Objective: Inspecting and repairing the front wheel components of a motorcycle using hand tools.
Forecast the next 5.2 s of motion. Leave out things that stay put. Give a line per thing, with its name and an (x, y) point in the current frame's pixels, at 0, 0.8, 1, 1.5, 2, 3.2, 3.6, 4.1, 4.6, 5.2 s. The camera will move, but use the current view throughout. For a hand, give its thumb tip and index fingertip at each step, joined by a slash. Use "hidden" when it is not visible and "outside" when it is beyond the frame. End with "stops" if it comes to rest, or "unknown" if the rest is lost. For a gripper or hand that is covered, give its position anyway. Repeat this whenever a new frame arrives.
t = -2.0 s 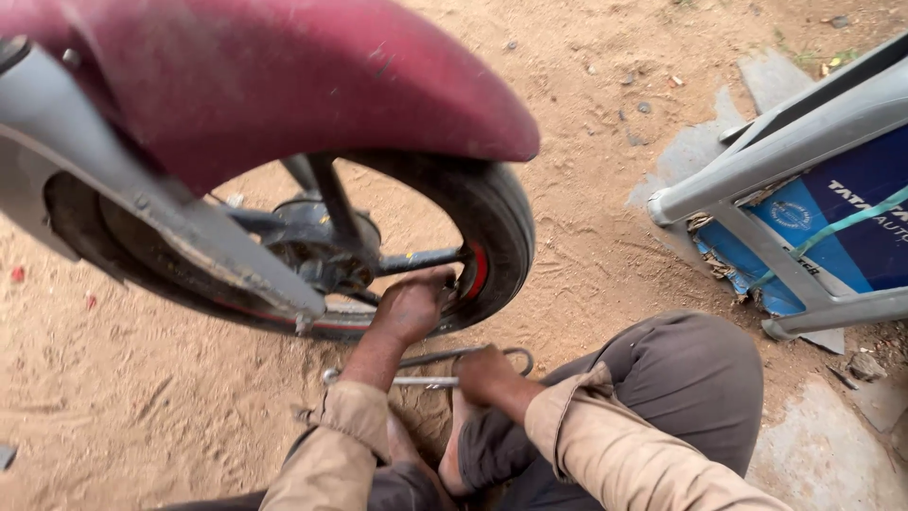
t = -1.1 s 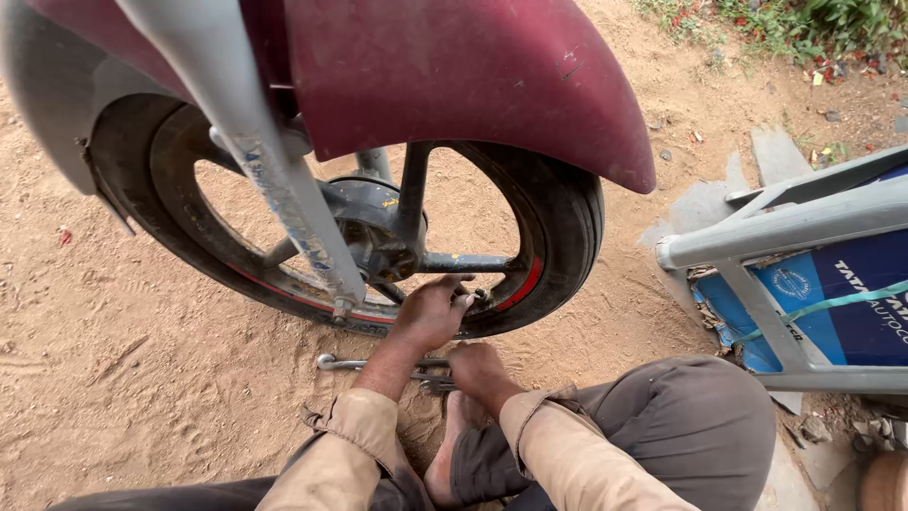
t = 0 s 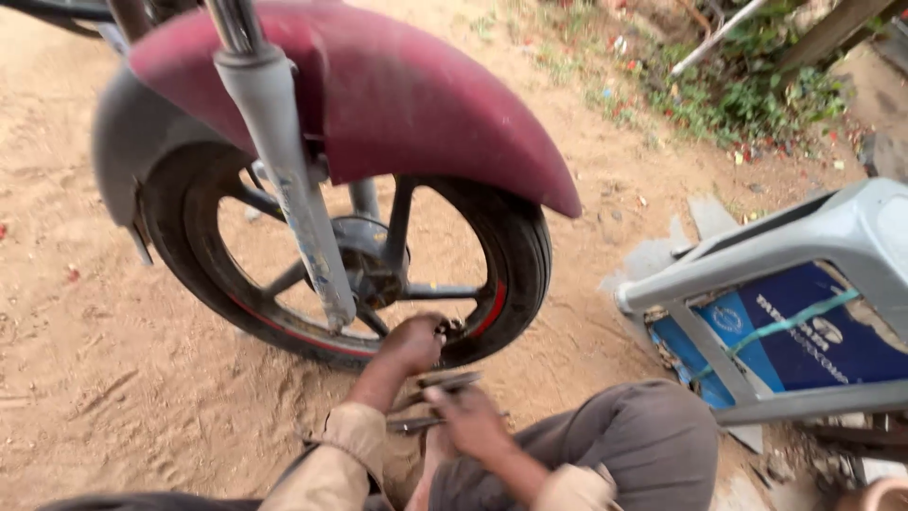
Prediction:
silver tyre lever: (433, 420) (429, 445) (427, 446) (425, 439) (434, 439) (436, 443) (440, 442) (441, 443) (441, 442) (438, 463)
left hand: (442, 335)/(442, 316) (456, 348)/(454, 374) (461, 361)/(454, 379) (459, 354)/(449, 377) (459, 350)/(453, 368) (459, 349)/(459, 366) (458, 346)/(454, 370) (458, 347)/(456, 369) (458, 346)/(453, 355) (455, 362)/(441, 382)
right hand: (440, 392)/(439, 392) (435, 421)/(414, 450) (439, 416)/(417, 450) (439, 409)/(417, 441) (452, 404)/(432, 442) (449, 404)/(436, 439) (451, 406)/(440, 441) (451, 403)/(441, 439) (452, 404)/(442, 439) (447, 432)/(433, 457)

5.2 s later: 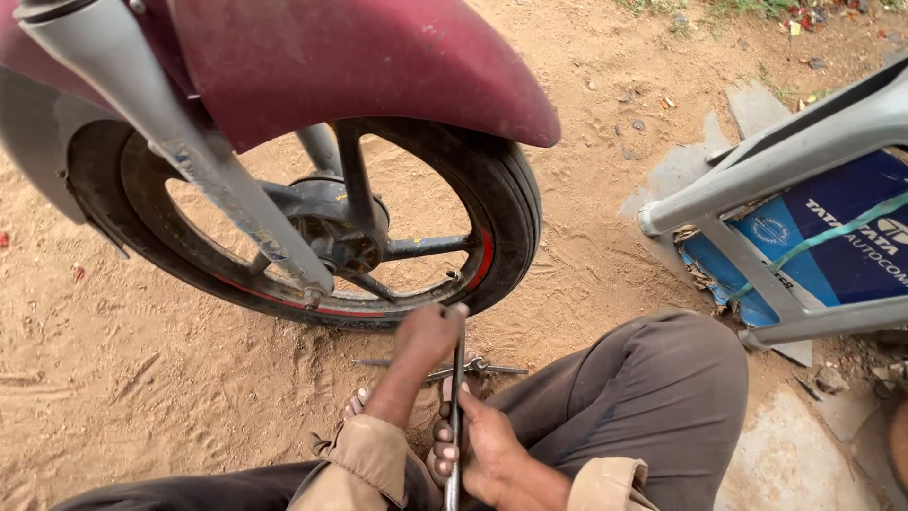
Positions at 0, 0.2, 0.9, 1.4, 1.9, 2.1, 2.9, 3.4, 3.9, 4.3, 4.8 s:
silver tyre lever: (455, 416) (469, 420) (576, 316) (564, 272) (566, 272) (566, 272) (565, 273) (562, 272) (561, 274) (561, 278) (535, 319)
left hand: (463, 311)/(452, 332) (446, 279)/(437, 280) (458, 278)/(451, 273) (464, 285)/(455, 272) (458, 283)/(454, 270) (458, 282)/(453, 279) (456, 283)/(458, 273) (456, 278)/(451, 271) (457, 283)/(451, 275) (458, 283)/(453, 271) (525, 363)/(513, 316)
right hand: (461, 384)/(449, 411) (475, 393)/(459, 410) (573, 320)/(565, 320) (564, 271)/(564, 265) (569, 271)/(569, 265) (568, 273)/(568, 266) (568, 272)/(567, 267) (565, 274)/(565, 266) (565, 277)/(565, 270) (565, 278)/(566, 270) (531, 304)/(540, 296)

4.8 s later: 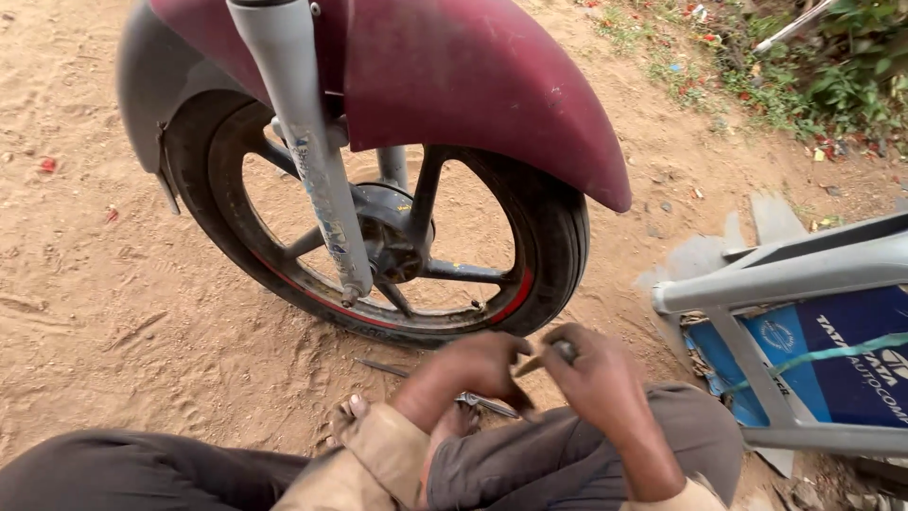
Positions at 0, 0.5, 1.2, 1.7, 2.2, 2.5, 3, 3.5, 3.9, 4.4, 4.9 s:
silver tyre lever: (543, 361) (435, 294) (271, 317) (283, 318) (290, 315) (296, 314) stops
left hand: (522, 401)/(518, 354) (453, 313)/(427, 316) (295, 250)/(312, 273) (308, 248)/(321, 266) (318, 245)/(332, 270) (321, 246)/(331, 270) stops
right hand: (543, 346)/(552, 340) (477, 332)/(477, 327) (463, 317)/(471, 312) (468, 317)/(469, 308) (467, 316)/(468, 310) (465, 315)/(463, 307) (468, 318)/(468, 311) (465, 320)/(467, 306) stops

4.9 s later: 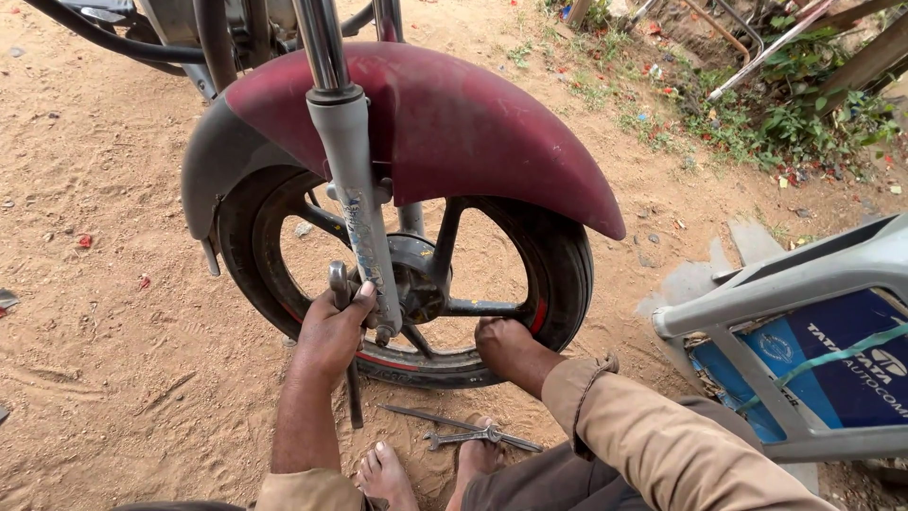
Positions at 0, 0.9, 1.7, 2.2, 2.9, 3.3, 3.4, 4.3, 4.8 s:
silver tyre lever: (348, 348) (348, 345) (550, 413) (547, 417) (527, 430) (541, 424) (541, 423) (488, 357) (480, 315)
motorcycle front wheel with maroon fender: (403, 280) (403, 280) (403, 280) (403, 280) (403, 280) (405, 275) (403, 278) (358, 315) (344, 308)
left hand: (371, 284)/(376, 307) (370, 284)/(378, 303) (480, 343)/(476, 369) (485, 322)/(470, 345) (482, 327)/(471, 346) (537, 270)/(501, 258) (554, 272)/(503, 256) (299, 396)/(334, 354) (64, 454)/(95, 409)
right hand: (493, 346)/(492, 332) (489, 347)/(492, 330) (532, 394)/(528, 421) (556, 380)/(553, 402) (547, 381)/(544, 399) (560, 385)/(547, 395) (558, 386)/(545, 397) (487, 340)/(478, 356) (459, 326)/(457, 335)

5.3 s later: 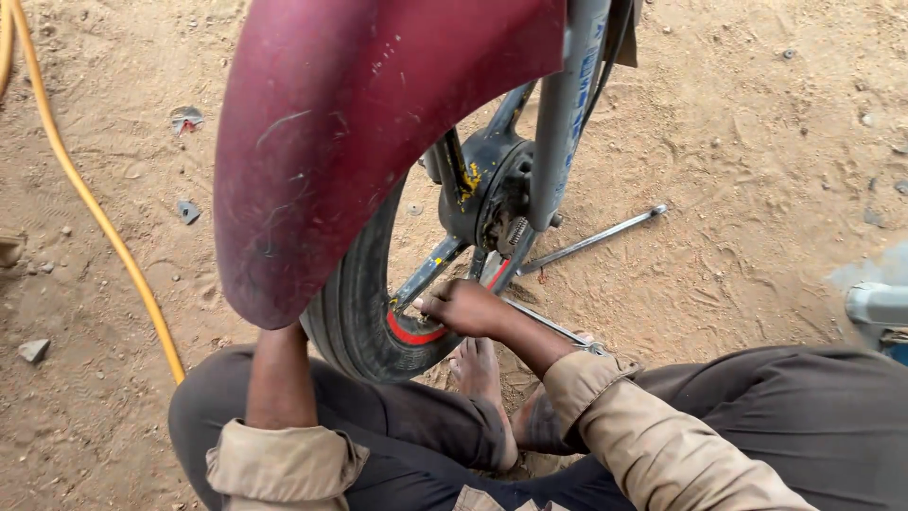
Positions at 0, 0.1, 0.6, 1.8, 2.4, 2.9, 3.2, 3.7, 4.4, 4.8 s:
left hand: (273, 248)/(282, 229) (277, 247)/(285, 228) (332, 218)/(338, 197) (339, 203)/(332, 178) (321, 281)/(313, 256) (331, 302)/(323, 281) (335, 305)/(326, 286) (327, 316)/(316, 299) (325, 322)/(314, 310) (325, 323)/(313, 313)
right hand: (419, 300)/(446, 318) (413, 306)/(438, 316) (421, 312)/(423, 310) (402, 296)/(414, 302) (428, 287)/(422, 285) (409, 311)/(408, 305) (400, 308)/(413, 309) (405, 307)/(426, 312) (406, 307)/(414, 307) (405, 307)/(416, 304)

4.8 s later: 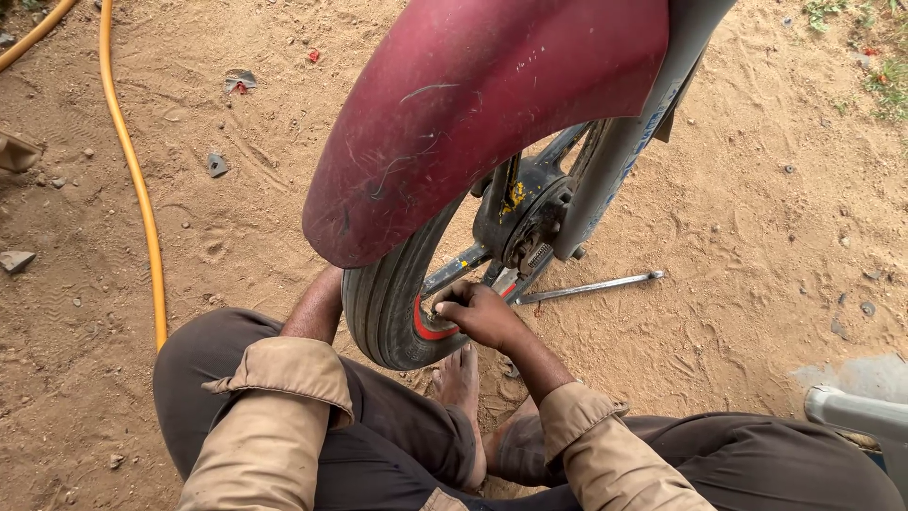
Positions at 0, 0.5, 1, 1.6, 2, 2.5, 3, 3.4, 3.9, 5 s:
loop-handled metal rod: hidden hidden hidden hidden (515, 330) (514, 326) (561, 357) (720, 289) (645, 313) (666, 322)
small silver spanner: (511, 369) (511, 369) (511, 369) (511, 369) (511, 369) (511, 369) (511, 369) (511, 369) (511, 369) (537, 383)
left hand: (350, 301)/(340, 290) (343, 305)/(333, 295) (300, 258)/(289, 251) (235, 184)/(224, 178) (212, 166)/(212, 166) (623, 389)/(614, 353) (551, 444)/(534, 419) (559, 452)/(535, 429) (559, 446)/(539, 418) (559, 403)/(554, 382)
right hand: (436, 303)/(442, 304) (434, 304)/(437, 302) (430, 304)/(441, 307) (420, 295)/(434, 306) (514, 328)/(522, 329) (555, 368)/(559, 362) (580, 367)/(575, 368) (698, 315)/(697, 310) (659, 284)/(653, 286) (649, 329)/(651, 330)

